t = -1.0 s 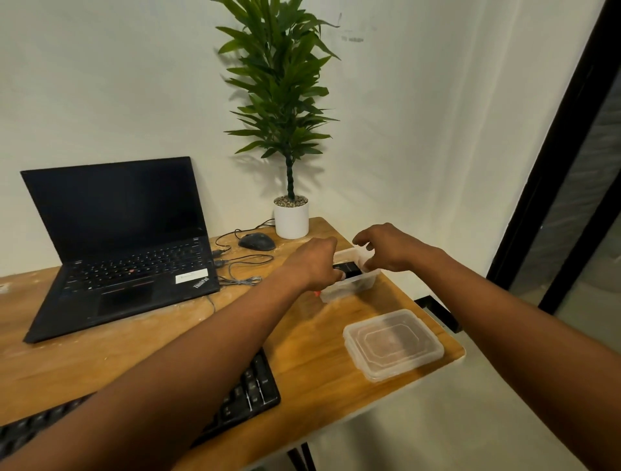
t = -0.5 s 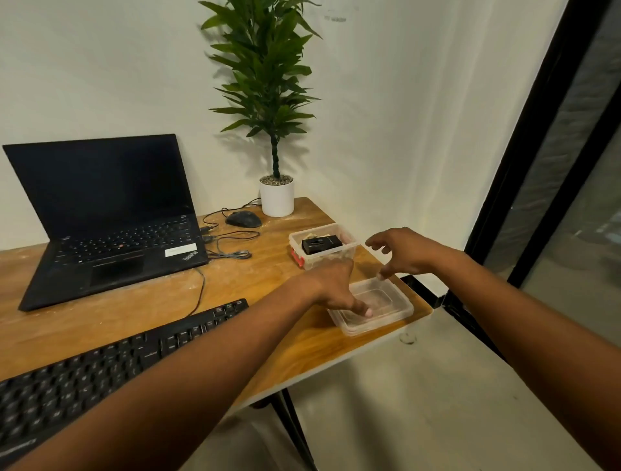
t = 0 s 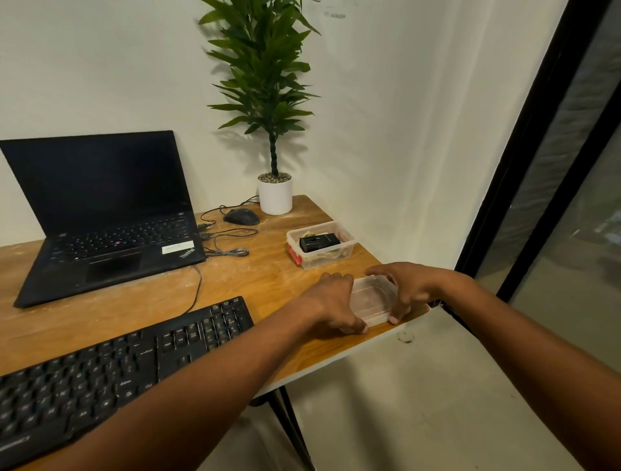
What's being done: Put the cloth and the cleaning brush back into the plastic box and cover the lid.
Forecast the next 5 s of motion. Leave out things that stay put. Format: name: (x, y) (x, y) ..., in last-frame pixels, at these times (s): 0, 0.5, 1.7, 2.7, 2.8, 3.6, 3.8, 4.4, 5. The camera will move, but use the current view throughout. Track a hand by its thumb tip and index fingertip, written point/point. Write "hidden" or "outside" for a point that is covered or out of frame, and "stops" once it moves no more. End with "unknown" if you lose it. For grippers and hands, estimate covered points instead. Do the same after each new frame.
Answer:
clear plastic lid: (371, 299) (346, 255) (323, 236) (321, 237) (321, 237) (323, 237) (323, 235) (322, 236) (309, 224)
left hand: (367, 328)/(353, 286) (344, 283)/(334, 238) (321, 253)/(310, 219) (298, 238)/(288, 242) (298, 238)/(287, 242) (294, 229)/(293, 212) (294, 231)/(294, 213) (300, 239)/(289, 231) (291, 228)/(279, 227)
right hand: (389, 321)/(367, 272) (368, 278)/(350, 227) (342, 249)/(333, 213) (338, 232)/(341, 232) (338, 233)/(342, 233) (338, 236)/(345, 238) (337, 233)/(345, 235) (335, 233)/(348, 233) (323, 224)/(336, 223)

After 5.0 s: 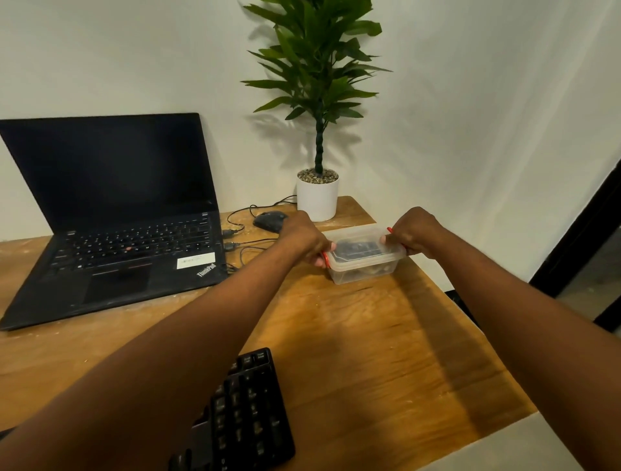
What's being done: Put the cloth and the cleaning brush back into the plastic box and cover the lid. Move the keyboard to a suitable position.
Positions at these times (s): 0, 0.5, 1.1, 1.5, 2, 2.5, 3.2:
black external keyboard: (136, 442) (136, 442) (136, 442) (136, 442) (117, 428) (122, 426) (132, 368)
left hand: (337, 249)/(321, 246) (319, 238)/(298, 234) (184, 297)/(176, 255) (42, 379)/(37, 313) outside outside outside
right hand: (378, 244)/(395, 243) (364, 227)/(385, 204) (256, 273)/(275, 210) (135, 368)/(171, 266) outside/(167, 348) outside/(192, 363) (199, 422)/(191, 306)

